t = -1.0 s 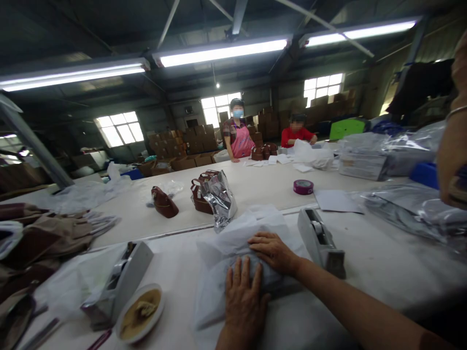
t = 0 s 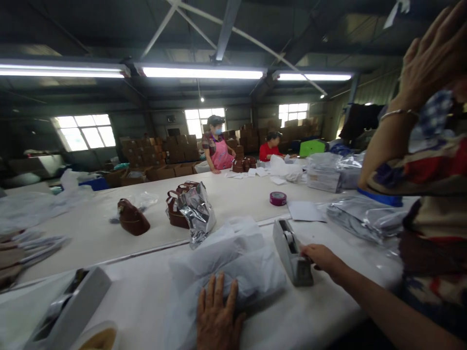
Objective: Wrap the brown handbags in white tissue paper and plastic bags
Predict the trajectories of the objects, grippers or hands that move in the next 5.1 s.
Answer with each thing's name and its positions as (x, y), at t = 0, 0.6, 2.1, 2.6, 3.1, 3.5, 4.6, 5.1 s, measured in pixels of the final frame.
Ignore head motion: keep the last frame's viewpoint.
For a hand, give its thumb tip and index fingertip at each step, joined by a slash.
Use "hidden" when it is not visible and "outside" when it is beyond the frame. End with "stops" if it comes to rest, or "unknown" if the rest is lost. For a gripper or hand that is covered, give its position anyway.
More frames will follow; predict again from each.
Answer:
left hand: (230, 309)/(236, 282) (228, 307)/(235, 281) (239, 313)/(235, 275) (247, 309)/(235, 268) stops

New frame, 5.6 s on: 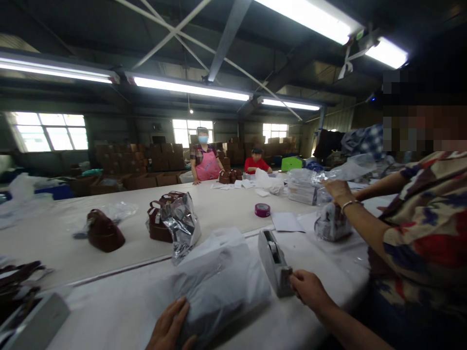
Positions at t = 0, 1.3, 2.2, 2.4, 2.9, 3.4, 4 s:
handbag wrapped in white tissue paper: (213, 290) (198, 308) (200, 304) (203, 303) (205, 294) (210, 294) (207, 298)
left hand: (190, 333)/(190, 304) outside/(192, 302) outside/(193, 302) (190, 348)/(193, 303) (209, 293)/(202, 270) (189, 288)/(180, 274) (182, 289)/(175, 280)
right hand: (290, 275)/(293, 285) (201, 318)/(193, 296) (199, 308)/(193, 285) (206, 304)/(203, 281) (208, 285)/(207, 266) (227, 266)/(231, 254) (228, 267)/(232, 255)

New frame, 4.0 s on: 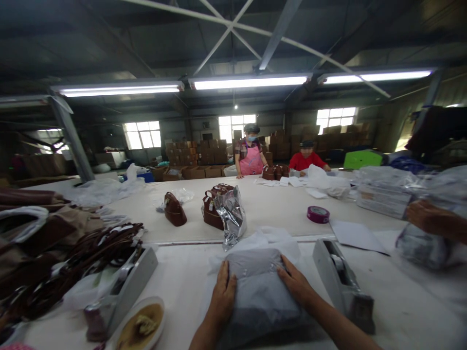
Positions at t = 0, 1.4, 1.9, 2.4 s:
handbag wrapped in white tissue paper: (257, 290) (249, 233) (271, 223) (314, 208)
left hand: (235, 274)/(227, 263) (216, 211)/(217, 209) (243, 204)/(242, 203) (290, 194)/(289, 193)
right hand: (279, 267)/(282, 256) (276, 211)/(273, 206) (293, 204)/(292, 200) (338, 198)/(338, 195)

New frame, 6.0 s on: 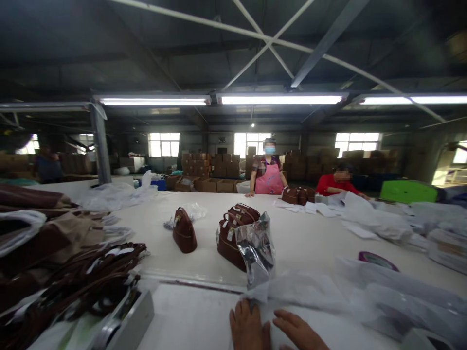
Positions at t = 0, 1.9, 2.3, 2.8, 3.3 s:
brown leather handbag with tags: (233, 245) (235, 240) (230, 244) (221, 245) (280, 278)

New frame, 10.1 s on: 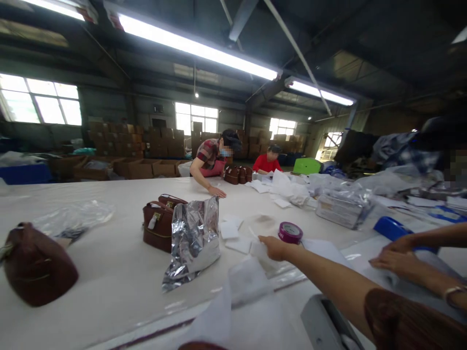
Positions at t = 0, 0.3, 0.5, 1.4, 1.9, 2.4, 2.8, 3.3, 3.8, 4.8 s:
small white padding sheet: (260, 251) (268, 265) (278, 279) outside outside outside outside outside outside hidden
right hand: (263, 253)/(255, 243) (271, 277)/(271, 272) (285, 296)/(284, 294) unknown

